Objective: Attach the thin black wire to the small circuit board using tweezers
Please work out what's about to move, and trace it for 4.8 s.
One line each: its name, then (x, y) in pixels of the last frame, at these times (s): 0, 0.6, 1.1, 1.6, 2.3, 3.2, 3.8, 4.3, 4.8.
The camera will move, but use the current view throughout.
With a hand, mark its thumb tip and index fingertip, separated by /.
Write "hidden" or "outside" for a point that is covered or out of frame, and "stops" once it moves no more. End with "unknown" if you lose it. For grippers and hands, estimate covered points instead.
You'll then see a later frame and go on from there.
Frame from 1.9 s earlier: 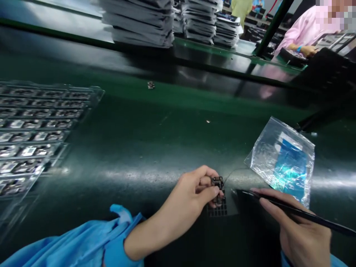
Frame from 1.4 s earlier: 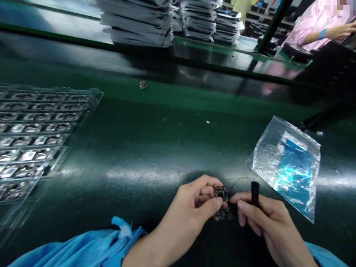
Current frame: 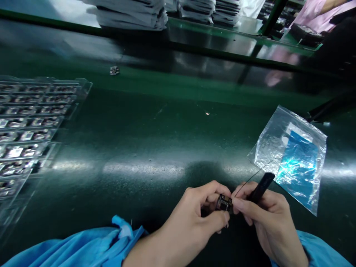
small circuit board: (224, 205) (223, 207) (223, 210) (223, 210) (220, 219) (222, 220) (223, 224) (224, 224) (213, 207)
black tweezers: (258, 191) (258, 201) (257, 199) (257, 198) (245, 192) (246, 194) (247, 201) (246, 199) (265, 202)
thin black wire: (252, 177) (258, 184) (256, 187) (259, 186) (225, 168) (225, 166) (224, 167) (222, 166) (220, 159)
left hand: (231, 213)/(235, 212) (227, 220)/(231, 218) (227, 224)/(233, 224) (235, 215)/(236, 224) (228, 196)/(231, 213) (228, 196)/(231, 216) (226, 200)/(226, 214) (225, 196)/(224, 212) (217, 186)/(215, 203)
right hand: (232, 198)/(236, 208) (230, 203)/(234, 214) (231, 202)/(235, 213) (231, 203)/(235, 214) (226, 202)/(226, 216) (226, 204)/(228, 217) (226, 209)/(230, 224) (228, 204)/(230, 220) unknown

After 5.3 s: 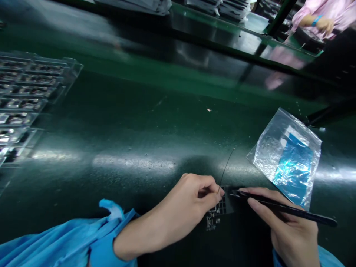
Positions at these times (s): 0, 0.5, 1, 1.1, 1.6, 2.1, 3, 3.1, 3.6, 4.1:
black tweezers: (284, 208) (270, 200) (270, 200) (269, 198) (264, 198) (260, 196) (259, 196) (259, 196) (262, 199) (263, 200)
right hand: (248, 199)/(245, 192) (242, 193)/(242, 190) (242, 192)/(240, 191) (243, 192)/(241, 189) (246, 195)/(245, 194) (244, 195)/(242, 194) (244, 196)/(243, 194) stops

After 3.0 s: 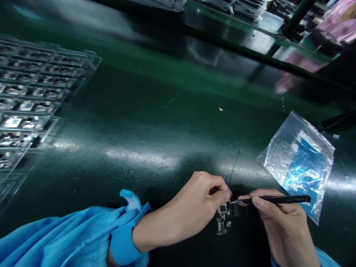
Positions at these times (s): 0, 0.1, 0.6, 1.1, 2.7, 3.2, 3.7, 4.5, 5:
black tweezers: (271, 200) (272, 200) (275, 203) (276, 205) (292, 232) hidden hidden (256, 210) (261, 209)
thin black wire: (233, 169) (233, 169) (232, 168) (232, 168) (232, 168) (233, 169) (238, 168) (247, 163) (245, 161)
right hand: (255, 199)/(254, 197) (254, 198)/(252, 196) (254, 200)/(252, 198) (254, 200)/(255, 198) (252, 216)/(251, 213) unknown

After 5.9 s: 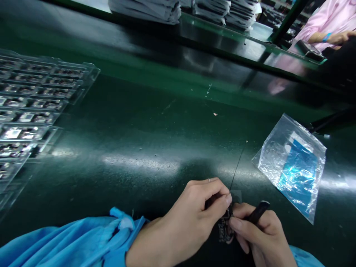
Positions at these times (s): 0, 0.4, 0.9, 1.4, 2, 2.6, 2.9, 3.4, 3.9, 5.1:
small circuit board: (225, 226) (228, 227) (227, 229) (225, 228) (223, 236) stops
black tweezers: (255, 215) (258, 216) (258, 217) (287, 206) (276, 206) (277, 206) (276, 204) (279, 205) (281, 205) (278, 207)
thin black wire: (237, 166) (240, 170) (241, 170) (244, 171) (247, 178) (246, 177) stops
left hand: (231, 195)/(227, 219) (234, 200)/(229, 224) (230, 201)/(228, 222) (229, 199)/(225, 218) (230, 207)/(226, 226) (228, 207)/(224, 227) (229, 205)/(225, 224) stops
right hand: (228, 218)/(228, 233) (232, 217)/(231, 236) (233, 214)/(230, 231) (258, 198)/(253, 192) (254, 208)/(251, 205) (259, 207)/(256, 208) (257, 203)/(255, 205) (260, 203)/(258, 204) (262, 204)/(260, 203) (257, 205)/(256, 204)

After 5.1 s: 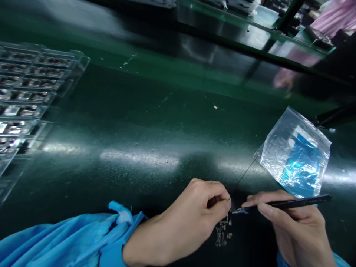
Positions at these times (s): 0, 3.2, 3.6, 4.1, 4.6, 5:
black tweezers: (283, 205) (314, 228) (257, 207) (249, 213) (254, 204) (254, 208)
left hand: (229, 201)/(225, 222) (231, 199)/(227, 219) (233, 203)/(233, 229) (228, 205)/(226, 227) (234, 204)/(232, 227) (232, 204)/(231, 227)
right hand: (260, 202)/(258, 201) (273, 210)/(265, 231) (233, 214)/(235, 231) (231, 216)/(244, 236) (234, 214)/(230, 222) (232, 214)/(235, 233)

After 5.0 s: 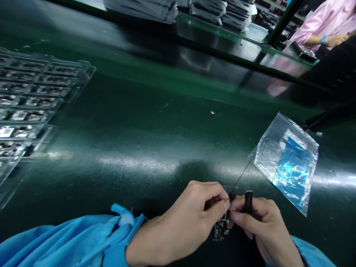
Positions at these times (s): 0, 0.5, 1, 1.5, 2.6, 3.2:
black tweezers: (248, 205) (245, 210) (243, 215) (246, 201) (244, 198) (245, 201)
left hand: (228, 201)/(228, 223) (226, 198)/(223, 218) (223, 201)/(219, 220) (227, 200)/(228, 220) (228, 200)/(228, 222) (228, 201)/(227, 225)
right hand: (228, 212)/(232, 229) (229, 209)/(227, 223) (231, 212)/(227, 222) (227, 208)/(229, 224) stops

